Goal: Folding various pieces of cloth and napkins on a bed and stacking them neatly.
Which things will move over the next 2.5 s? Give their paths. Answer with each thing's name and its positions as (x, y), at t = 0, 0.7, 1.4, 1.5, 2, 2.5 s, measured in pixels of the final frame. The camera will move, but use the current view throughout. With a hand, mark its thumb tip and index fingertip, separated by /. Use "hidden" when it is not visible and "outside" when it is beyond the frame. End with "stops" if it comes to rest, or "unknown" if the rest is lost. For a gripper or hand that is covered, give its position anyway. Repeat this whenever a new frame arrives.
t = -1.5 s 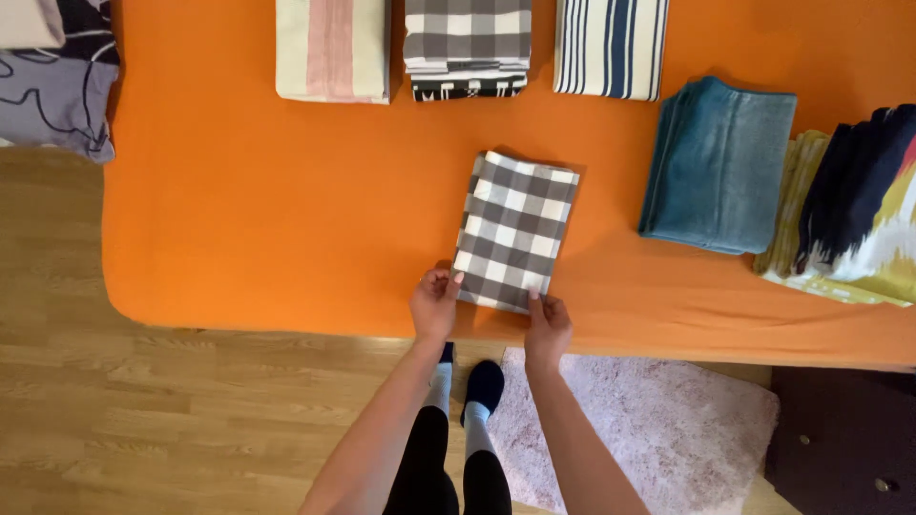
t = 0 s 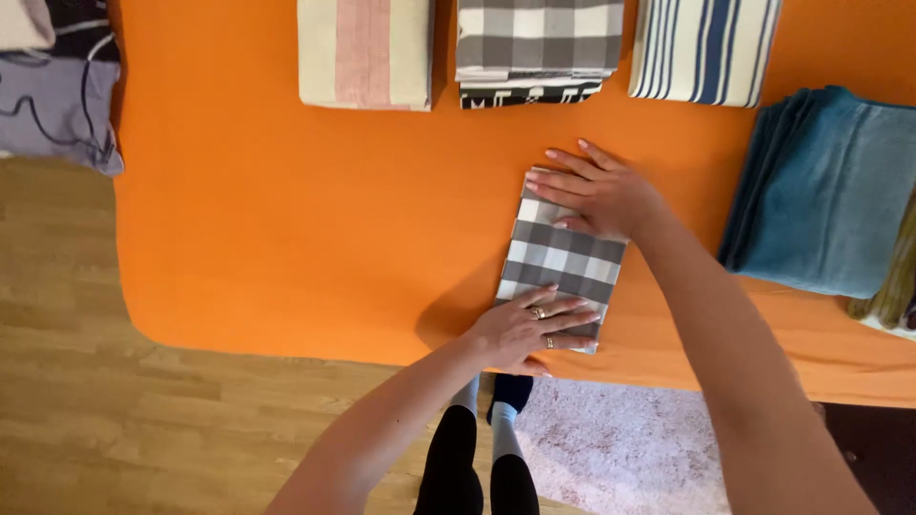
gray and white checkered cloth: (563, 260) (561, 265) outside outside outside outside
left hand: (551, 375)/(594, 342) (537, 258)/(509, 235) outside outside outside (553, 6)/outside
right hand: (550, 223)/(528, 185) (586, 268)/(600, 250) outside outside outside outside

